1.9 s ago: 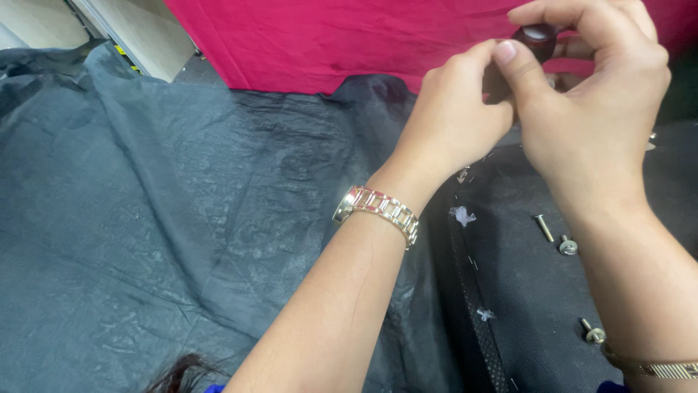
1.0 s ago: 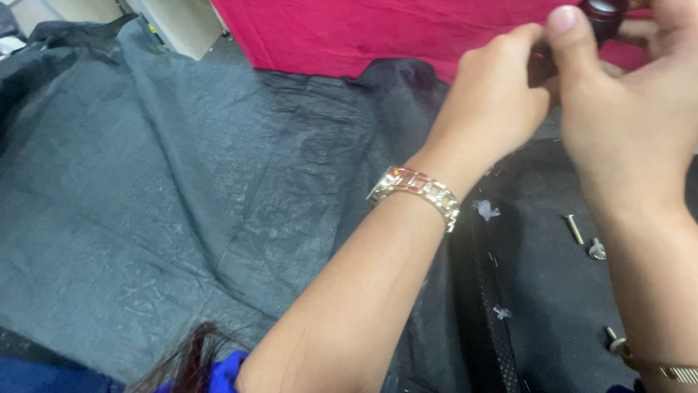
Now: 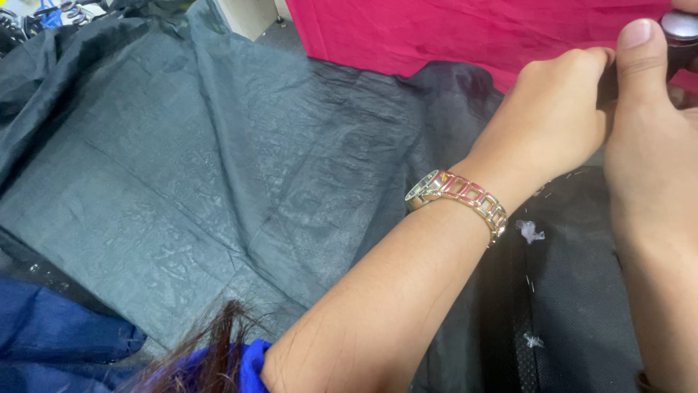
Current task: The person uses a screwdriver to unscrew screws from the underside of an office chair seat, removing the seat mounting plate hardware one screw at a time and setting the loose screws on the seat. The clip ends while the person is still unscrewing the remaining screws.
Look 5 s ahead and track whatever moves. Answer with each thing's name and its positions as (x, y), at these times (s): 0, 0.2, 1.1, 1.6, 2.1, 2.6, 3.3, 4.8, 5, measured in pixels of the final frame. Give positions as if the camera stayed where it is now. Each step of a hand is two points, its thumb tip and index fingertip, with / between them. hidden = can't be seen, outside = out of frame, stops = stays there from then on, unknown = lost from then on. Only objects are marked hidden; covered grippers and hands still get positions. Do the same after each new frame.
red and black screwdriver: (622, 79) (616, 83) (622, 82) (623, 85) (624, 84) (667, 82) (682, 108) stops
left hand: (601, 103)/(617, 62) (611, 102)/(613, 78) (613, 107)/(622, 47) (622, 106)/(634, 56) (637, 107)/(641, 48) (663, 109)/(656, 64) (679, 112)/(678, 81) (674, 124)/(670, 96) (684, 123)/(672, 86)
right hand: (645, 56)/(646, 42) (642, 69)/(645, 49) (676, 57)/(629, 69) (661, 83)/(677, 59) (675, 65)/outside outside outside outside outside

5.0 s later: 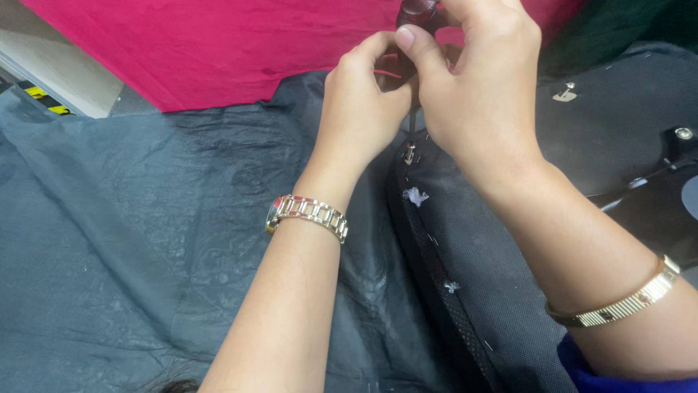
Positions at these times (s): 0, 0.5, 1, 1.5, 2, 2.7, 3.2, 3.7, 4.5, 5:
red and black screwdriver: (412, 63) (406, 74) (393, 72) (400, 67) (406, 65) (458, 75) (460, 73) (443, 76) (460, 41) (439, 30)
long silver screw: (410, 152) (410, 152) (410, 152) (410, 152) (410, 152) (410, 152) (420, 147) (423, 148) (427, 139) (428, 133)
left hand: (429, 69)/(413, 41) (425, 77)/(410, 42) (399, 79)/(396, 47) (411, 67)/(402, 33) (412, 64)/(406, 40) (433, 117)/(417, 73) (424, 151)/(418, 138) (424, 150)/(417, 143) (426, 148)/(427, 130) (413, 108)/(407, 54)
right hand: (409, 32)/(418, 9) (381, 47)/(394, 17) (371, 46)/(382, 11) (389, 40)/(384, 9) (404, 29)/outside (472, 24)/outside (477, 42)/(492, 26) (471, 43)/(477, 36) (457, 15)/outside outside

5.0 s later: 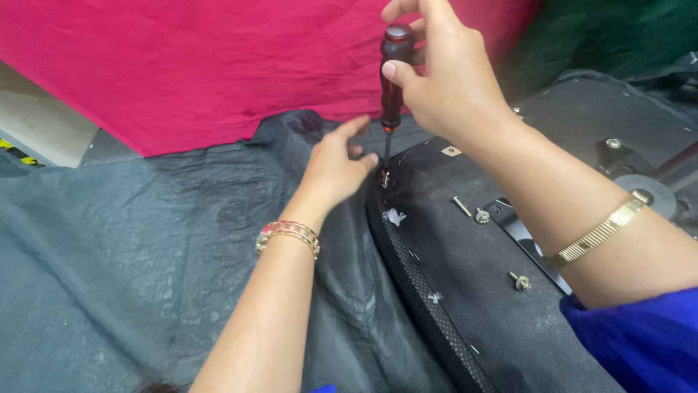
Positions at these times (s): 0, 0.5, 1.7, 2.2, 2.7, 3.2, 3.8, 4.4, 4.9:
red and black screwdriver: (392, 98) (396, 86) (388, 90) (404, 99) (384, 122) (391, 108) (390, 111) (400, 111) (396, 105)
left hand: (376, 159)/(367, 114) (391, 95)/(396, 69) (416, 67)/(400, 71) (404, 58)/(405, 74) (402, 66)/(386, 78) (383, 33)/(400, 53) (402, 33)/(384, 44) (413, 41)/(400, 42) (392, 37)/(414, 45)
right hand: (387, 69)/(389, 19) (381, 67)/(386, 33) (462, 240)/(462, 220) (464, 240)/(463, 226) (475, 247)/(478, 238) (471, 243)/(474, 233) (474, 240)/(478, 232) stops

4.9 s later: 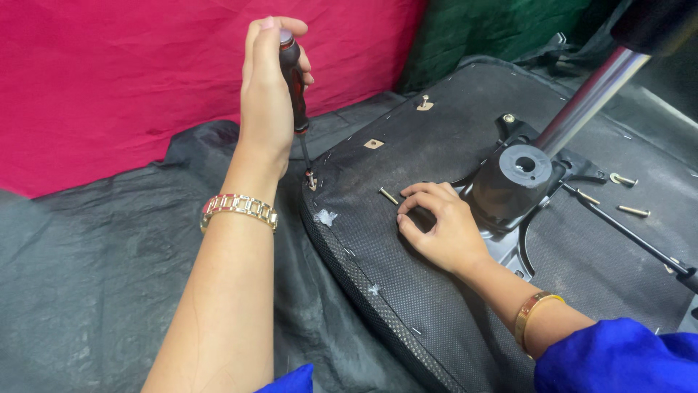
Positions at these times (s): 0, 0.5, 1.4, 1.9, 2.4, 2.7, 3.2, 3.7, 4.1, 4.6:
red and black screwdriver: (296, 98) (305, 105) (291, 106) (289, 99) (285, 110) (264, 111) (254, 102) (254, 99) (250, 99) (225, 102)
left hand: (272, 24)/(300, 32) (314, 28)/(294, 34) (296, 28)/(276, 36) (267, 18)/(295, 35) (308, 44)/(270, 46) (291, 57)/(248, 52) (273, 71)/(231, 56) (268, 90)/(250, 62) (262, 91)/(248, 69) (254, 103)/(236, 88)
right hand: (403, 220)/(405, 214) (400, 220)/(402, 213) (398, 218)/(400, 211) (394, 217)/(396, 212) (369, 175)/(378, 178) (291, 72)/(293, 77) (212, 61)/(222, 33) (219, 62)/(223, 26) (224, 53)/(209, 14) (191, 67)/(180, 29)

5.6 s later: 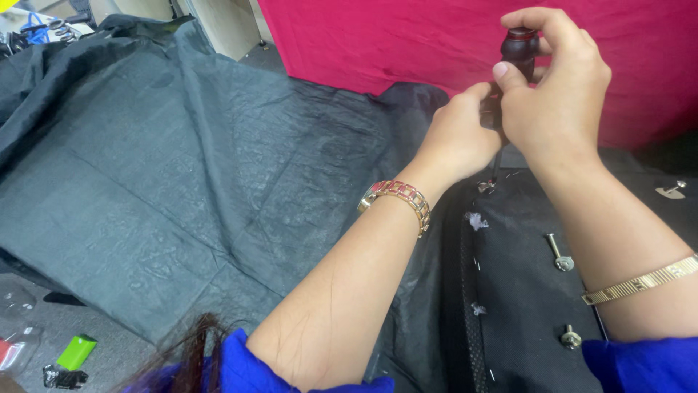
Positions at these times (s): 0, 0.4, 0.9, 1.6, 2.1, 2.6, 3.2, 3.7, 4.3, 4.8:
red and black screwdriver: (502, 100) (506, 97) (513, 91) (510, 96) (512, 101) (523, 111) (539, 125) (551, 128) (549, 124) (554, 131)
left hand: (515, 124)/(504, 95) (504, 115)/(497, 110) (513, 124)/(503, 108) (514, 120)/(507, 105) (520, 125)/(506, 111) (532, 125)/(519, 102) (545, 131)/(532, 121) (548, 145)/(540, 129) (546, 137)/(541, 118) (545, 154)/(549, 133)
right hand: (498, 69)/(510, 24) (499, 77)/(510, 45) (514, 72)/(536, 34) (522, 85)/(528, 47) (514, 73)/(533, 30) (535, 85)/(558, 51) (544, 100)/(572, 50) (558, 104)/(591, 64) (546, 102)/(574, 64) (565, 101)/(591, 61)

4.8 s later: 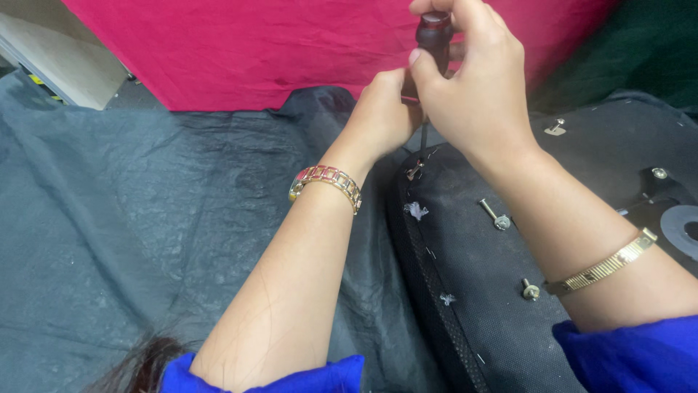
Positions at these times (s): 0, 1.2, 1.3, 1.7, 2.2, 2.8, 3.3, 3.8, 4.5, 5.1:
red and black screwdriver: (425, 82) (555, 110) (567, 117) (577, 153) outside outside outside outside outside outside
long silver screw: (417, 170) hidden hidden hidden (403, 180) (604, 192) hidden outside outside outside
left hand: (433, 106)/(433, 84) (390, 168)/(389, 155) (394, 184)/(392, 169) (407, 187)/(403, 166) (412, 187)/(390, 174) (595, 184)/(553, 181) outside outside outside outside
right hand: (414, 50)/(417, 5) (588, 46)/(612, 37) (598, 58)/(630, 41) (544, 150)/(590, 103) (681, 201)/outside unknown

